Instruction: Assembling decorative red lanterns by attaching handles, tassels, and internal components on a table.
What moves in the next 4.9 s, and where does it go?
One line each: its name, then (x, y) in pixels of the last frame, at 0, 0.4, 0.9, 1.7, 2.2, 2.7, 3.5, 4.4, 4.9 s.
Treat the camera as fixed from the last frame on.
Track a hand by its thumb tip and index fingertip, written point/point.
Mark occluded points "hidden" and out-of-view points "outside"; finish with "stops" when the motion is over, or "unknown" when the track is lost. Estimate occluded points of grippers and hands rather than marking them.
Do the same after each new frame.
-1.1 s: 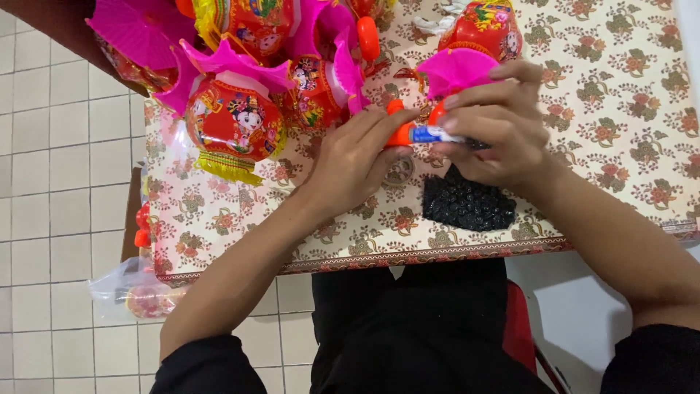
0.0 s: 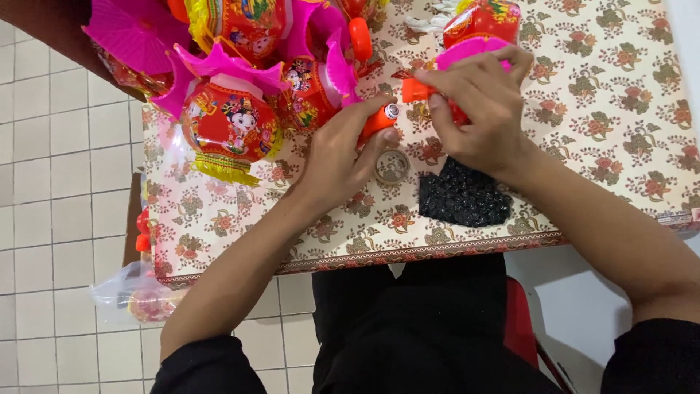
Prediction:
orange plastic lantern handle: (377, 120) (383, 118) (387, 131) (380, 128) (382, 125) (380, 130) (382, 128) (398, 139) (391, 139)
orange handle cap: (417, 90) (409, 113) (414, 124) (411, 118) (416, 116) (416, 119) (410, 119) (416, 131) (417, 138)
left hand: (392, 131)/(391, 98) (394, 132)/(393, 98) (399, 148)/(397, 111) (399, 142)/(384, 112) (396, 137)/(380, 115) (400, 142)/(380, 122) (392, 133)/(391, 120) (400, 133)/(392, 118) (379, 123)/(374, 121)
right hand: (431, 92)/(417, 83) (403, 119)/(405, 105) (405, 125)/(405, 117) (413, 119)/(414, 111) (418, 121)/(417, 108) (418, 121)/(418, 108) (412, 119)/(412, 106) (420, 113)/(424, 122) (409, 149)/(421, 130)

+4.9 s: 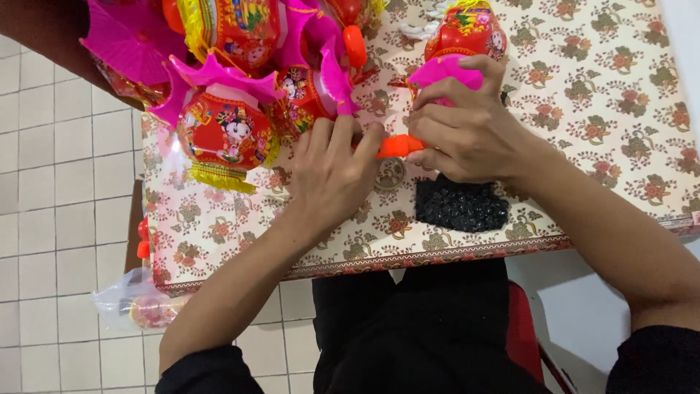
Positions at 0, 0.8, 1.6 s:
orange plastic lantern handle: (387, 147) (359, 97) (337, 97)
red lantern with pink top: (462, 46) (464, 65) (476, 44)
orange handle cap: (413, 144) (372, 74) (346, 68)
left hand: (375, 130)/(370, 128) (352, 111)/(364, 91) (333, 116)/(349, 102)
right hand: (405, 156)/(417, 137) (490, 50)/(468, 11) (432, 83)/outside

